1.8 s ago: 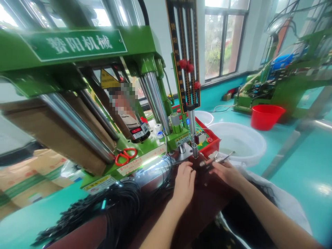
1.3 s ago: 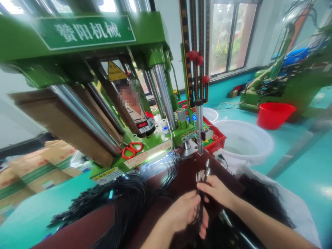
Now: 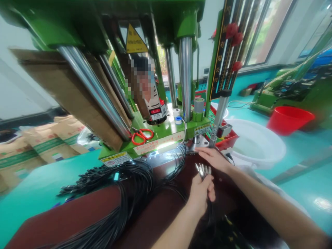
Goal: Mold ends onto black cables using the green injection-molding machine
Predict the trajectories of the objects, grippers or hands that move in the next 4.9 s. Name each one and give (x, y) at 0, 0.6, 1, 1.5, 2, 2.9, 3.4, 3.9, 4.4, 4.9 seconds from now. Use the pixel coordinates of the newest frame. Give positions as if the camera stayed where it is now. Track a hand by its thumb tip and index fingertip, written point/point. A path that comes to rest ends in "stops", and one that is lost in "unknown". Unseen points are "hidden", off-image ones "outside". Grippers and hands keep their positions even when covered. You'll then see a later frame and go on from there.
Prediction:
slotted metal holder bar: hidden (204, 165) (212, 163) (207, 162) (210, 164) (211, 165) (209, 168) (208, 169) (209, 172) (208, 173)
black cable bunch with bare metal plugs: (206, 190) (203, 194) (208, 199) (207, 199) (207, 202) (205, 202) (206, 202) (204, 202) (203, 204) (202, 205)
left hand: (212, 172)/(211, 177) (210, 173)/(208, 178) (219, 181)/(214, 186) (216, 181)/(212, 186) (216, 177)/(210, 183) (203, 171)/(202, 177) (210, 177)/(209, 186) (196, 169)/(197, 174) (201, 170)/(202, 177) (200, 170)/(200, 177)
right hand: (201, 153)/(194, 151) (216, 178)/(217, 179) (222, 172)/(215, 174) (219, 176)/(212, 172) (221, 174)/(213, 168) (222, 174)/(215, 170) (221, 178)/(213, 171) (221, 178)/(212, 172) (220, 179)/(212, 173) (219, 183)/(211, 174)

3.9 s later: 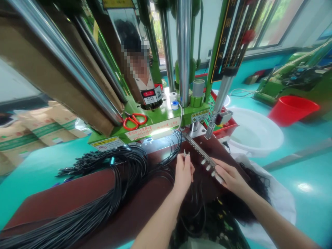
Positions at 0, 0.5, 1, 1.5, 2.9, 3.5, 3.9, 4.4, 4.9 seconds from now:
left hand: (191, 155)/(192, 161) (196, 157)/(196, 163) (195, 157)/(195, 164) (189, 152)/(189, 158) (193, 151)/(190, 158) (185, 149)/(185, 159) (188, 151)/(185, 162) (185, 150)/(186, 158) unknown
right hand: (216, 165)/(207, 159) (215, 166)/(207, 160) (214, 169)/(206, 161) (216, 165)/(209, 160) (216, 164)/(210, 160) (216, 163)/(210, 160) (214, 167)/(207, 161) (216, 167)/(209, 163) (215, 171)/(216, 172)

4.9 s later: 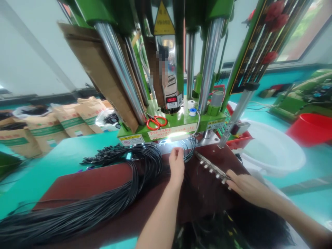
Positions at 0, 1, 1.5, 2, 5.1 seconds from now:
black cable bunch with bare metal plugs: (202, 194) (197, 186) stops
black cable bunch with molded ends: (189, 149) (189, 151) (190, 152) (193, 149) (185, 143)
right hand: (229, 180)/(229, 182) (193, 141)/(190, 143) (189, 149)/(188, 143) (205, 147)/(202, 148) (181, 121)/(183, 122)

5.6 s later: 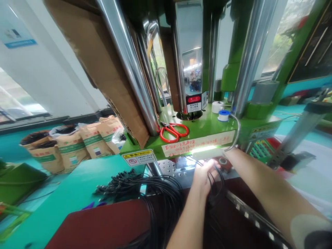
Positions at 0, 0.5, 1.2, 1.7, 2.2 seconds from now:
slotted metal holder bar: hidden hidden (202, 164) (246, 186) (252, 196)
black cable bunch with molded ends: (215, 180) (224, 187) (222, 247) (128, 189) hidden
left hand: (215, 160)/(212, 161) (214, 160)/(219, 161) outside (120, 177)/(124, 181) unknown

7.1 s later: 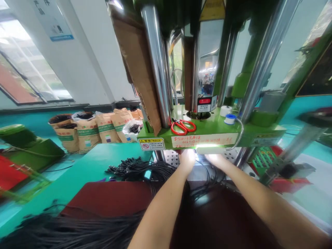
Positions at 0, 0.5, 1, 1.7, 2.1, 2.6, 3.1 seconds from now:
left hand: (193, 152)/(195, 152) (196, 154)/(196, 152) (197, 153)/(197, 152) (197, 157)/(195, 152) (196, 158)/(193, 153) (195, 155)/(193, 149) (185, 162)/(193, 151)
right hand: (206, 150)/(202, 152) (202, 152)/(199, 155) (202, 153)/(200, 154) (203, 154)/(203, 155) (204, 156)/(204, 155) (204, 153)/(204, 153) (198, 155)/(197, 154)

